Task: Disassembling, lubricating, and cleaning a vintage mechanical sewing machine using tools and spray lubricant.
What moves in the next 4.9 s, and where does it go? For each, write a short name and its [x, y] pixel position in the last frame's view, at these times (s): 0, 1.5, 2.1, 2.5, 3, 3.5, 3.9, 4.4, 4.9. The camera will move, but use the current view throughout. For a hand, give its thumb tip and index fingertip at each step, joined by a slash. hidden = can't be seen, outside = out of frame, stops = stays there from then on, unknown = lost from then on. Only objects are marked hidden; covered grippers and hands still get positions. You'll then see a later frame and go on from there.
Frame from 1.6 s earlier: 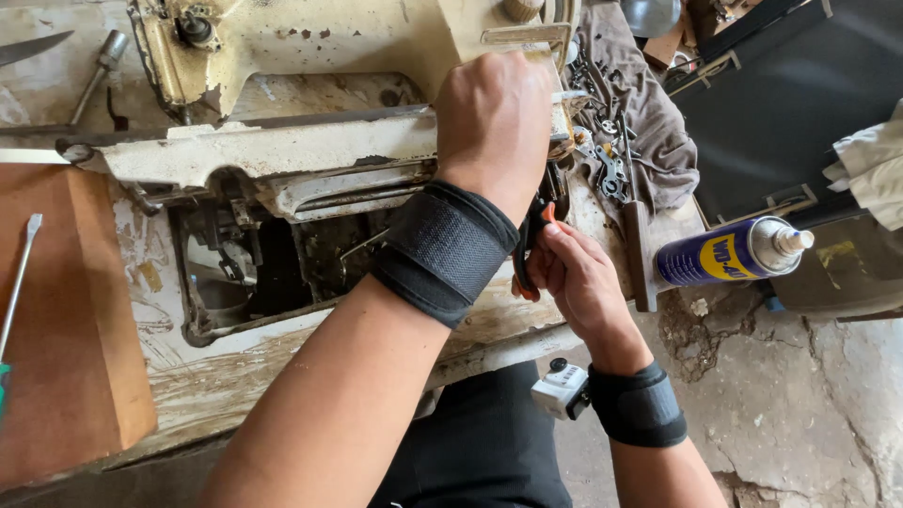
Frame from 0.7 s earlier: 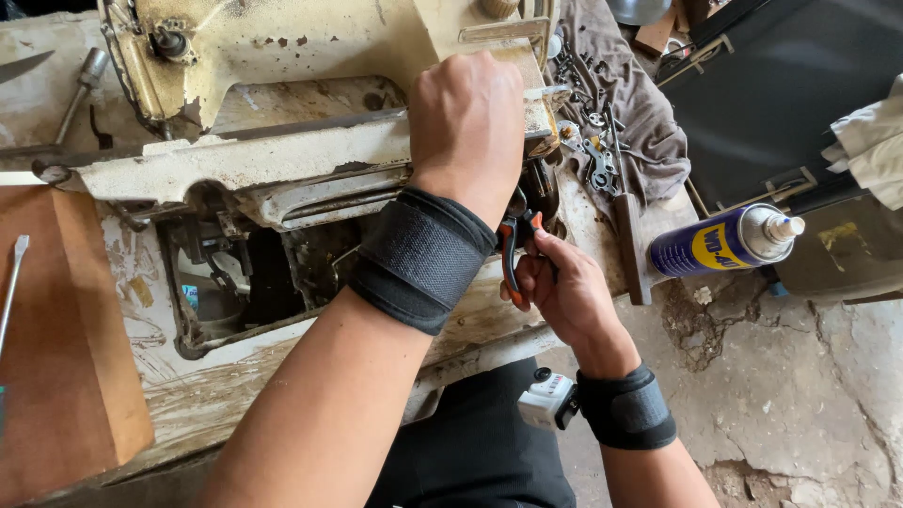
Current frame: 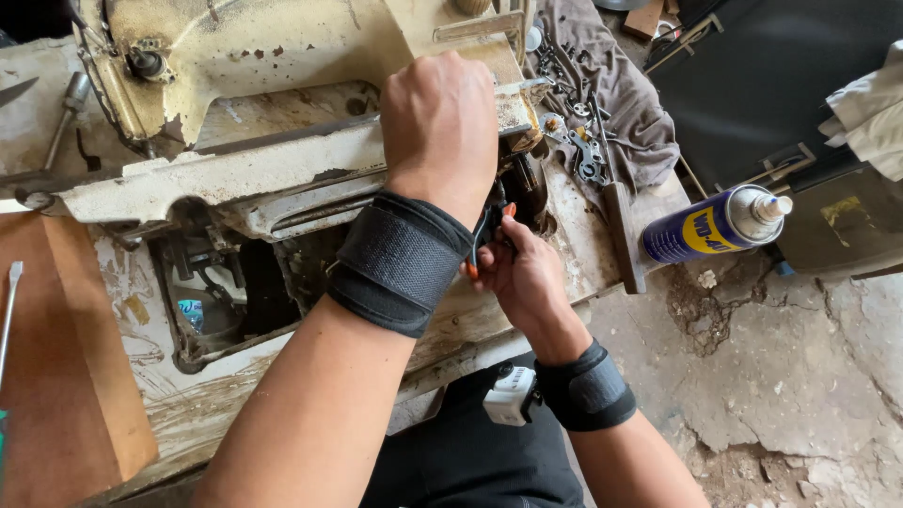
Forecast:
pliers with orange and black handles: [494, 226] [504, 256] [527, 238] [516, 220] [512, 224] [510, 227] [511, 226] stops
right hand: [512, 216]/[497, 237] [522, 251]/[491, 262] [516, 268]/[542, 280] [505, 254]/[528, 252] [500, 246]/[529, 263] [506, 247]/[528, 263] [505, 247]/[529, 265] [502, 247]/[522, 245] [502, 248]/[521, 241]

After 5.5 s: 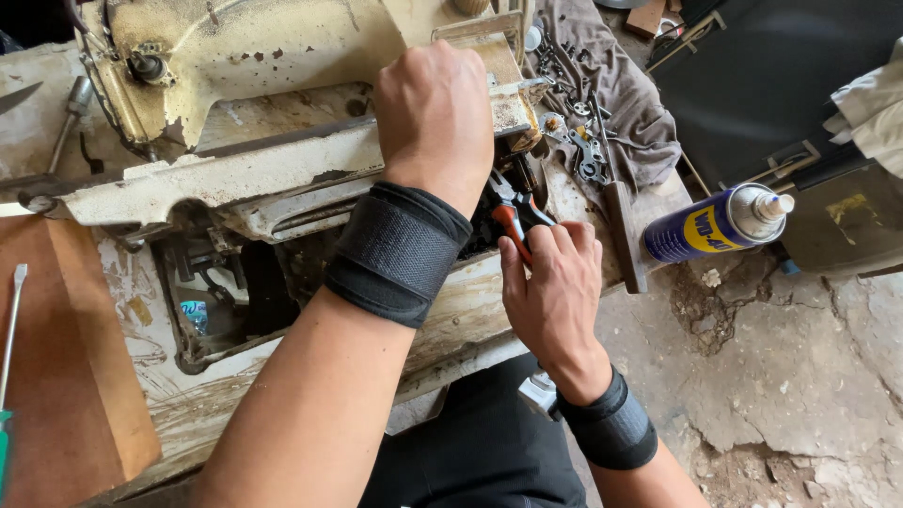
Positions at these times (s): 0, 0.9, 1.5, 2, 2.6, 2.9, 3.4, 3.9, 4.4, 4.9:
pliers with orange and black handles: [512, 214] [508, 231] [499, 232] [496, 233] [499, 243] [501, 229] [507, 215] [501, 250] [526, 253] [525, 257]
right hand: [503, 243]/[526, 254] [506, 255]/[537, 208] [483, 256]/[517, 210] [487, 263]/[517, 209] [502, 275]/[511, 213] [525, 262]/[507, 211] [527, 250]/[504, 198] [492, 291]/[522, 248] [525, 277]/[520, 279] [535, 261]/[507, 261]

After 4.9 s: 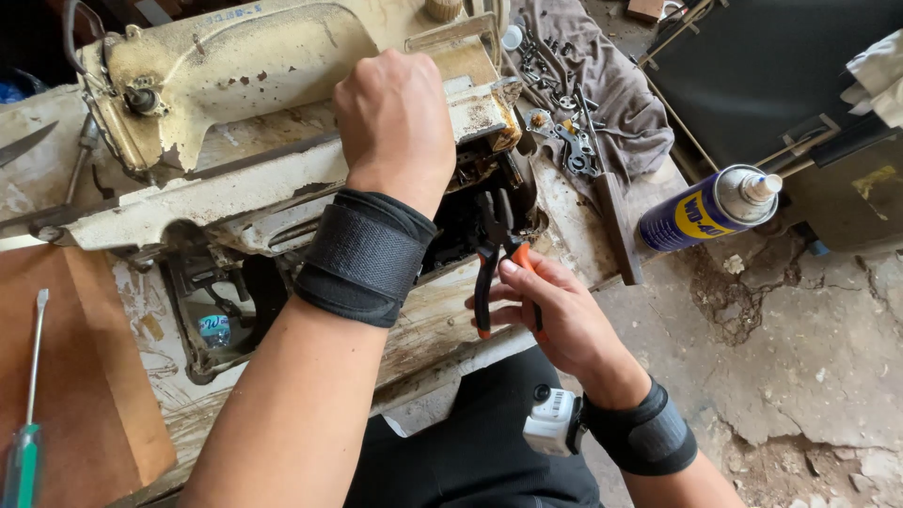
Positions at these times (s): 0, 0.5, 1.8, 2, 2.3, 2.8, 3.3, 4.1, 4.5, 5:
pliers with orange and black handles: [504, 257] [463, 231] [477, 242] [473, 248] [469, 244] [486, 236] [460, 226] [475, 240] [477, 234] [476, 226]
right hand: [513, 261]/[488, 262] [488, 225]/[469, 251] [476, 261]/[501, 282] [476, 271]/[497, 265] [474, 270]/[497, 263] [490, 250]/[484, 268] [483, 224]/[458, 253] [478, 258]/[494, 274] [481, 256]/[505, 252] [485, 247]/[511, 247]

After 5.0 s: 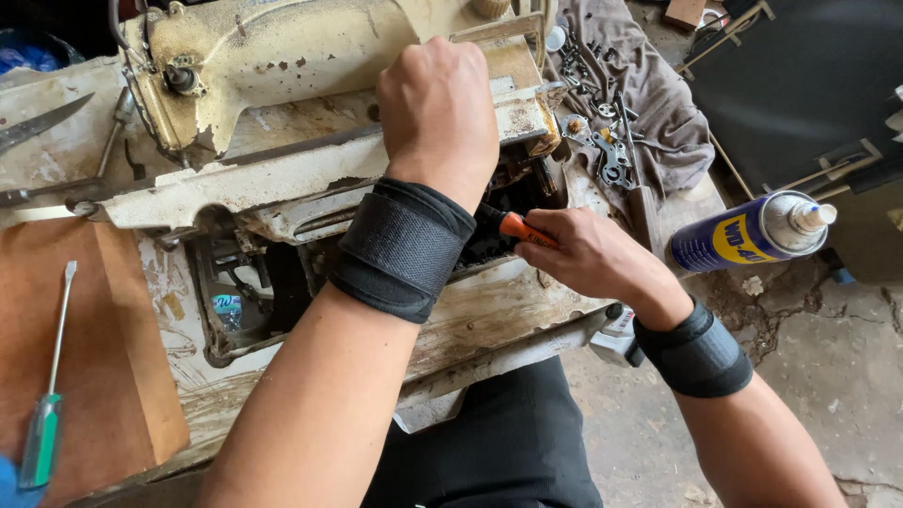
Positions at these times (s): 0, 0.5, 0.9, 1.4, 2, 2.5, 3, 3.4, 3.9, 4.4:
pliers with orange and black handles: [512, 226] [532, 196] [521, 209] [533, 235] [516, 245] [507, 209] [506, 194] [510, 201] [509, 198] [517, 211]
right hand: [520, 249]/[546, 250] [533, 218]/[533, 205] [520, 233]/[542, 246] [530, 258]/[562, 276] [539, 255]/[516, 254] [543, 203]/[503, 189] [544, 193]/[526, 219] [549, 207]/[512, 213] [550, 203]/[529, 226] [540, 225]/[521, 238]

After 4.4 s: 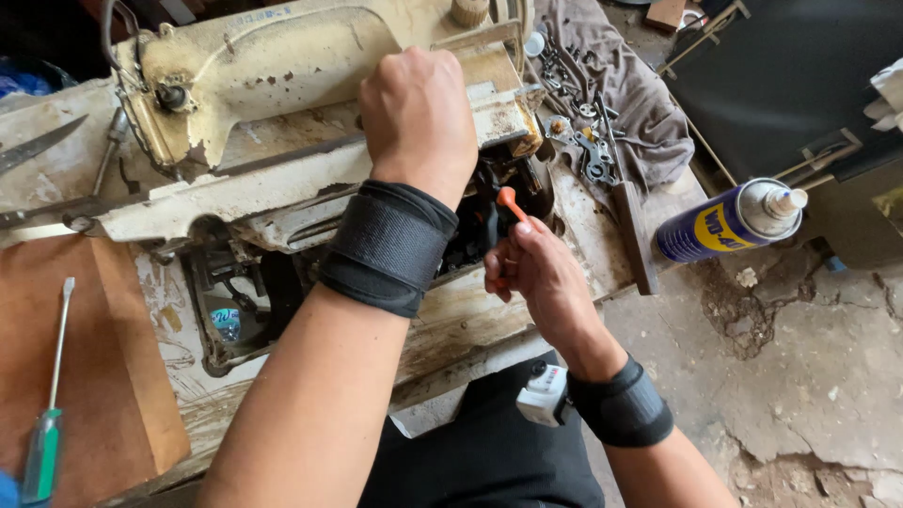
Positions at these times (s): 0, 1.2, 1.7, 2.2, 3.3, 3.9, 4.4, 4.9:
pliers with orange and black handles: [501, 209] [485, 210] [487, 197] [508, 210] [507, 219] stops
right hand: [523, 221]/[507, 235] [498, 224]/[476, 223] [498, 207]/[480, 199] [524, 226]/[508, 236] [518, 241]/[513, 261] [519, 243]/[514, 262] [515, 238]/[505, 256] [519, 239]/[505, 250]

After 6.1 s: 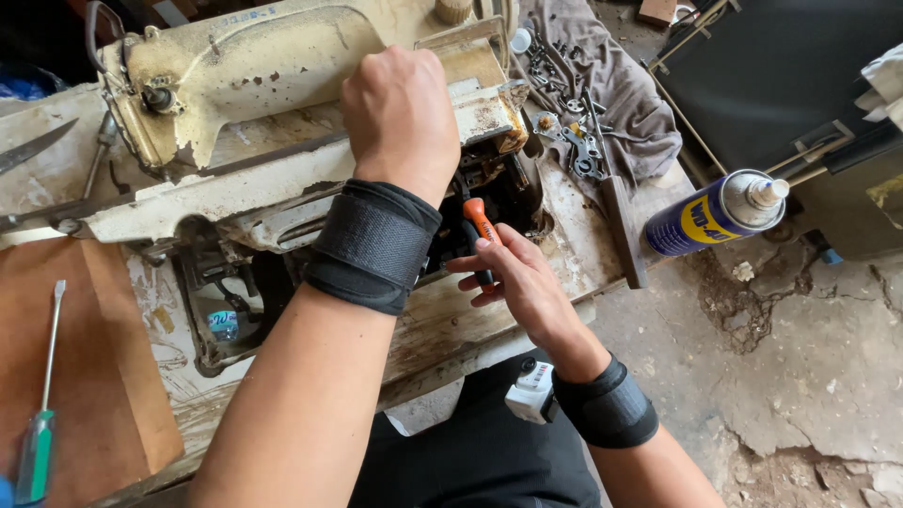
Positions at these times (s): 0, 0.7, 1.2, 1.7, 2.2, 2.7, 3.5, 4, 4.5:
pliers with orange and black handles: [474, 220] [467, 193] [478, 189] [471, 185] [498, 193] [488, 203] [486, 228] [469, 220] [476, 225]
right hand: [483, 239]/[469, 234] [483, 194]/[475, 219] [502, 192]/[490, 215] [491, 188]/[484, 216] [529, 204]/[528, 232] [510, 211]/[502, 241] [511, 237]/[494, 258] [491, 235]/[469, 250] [509, 233]/[484, 263]

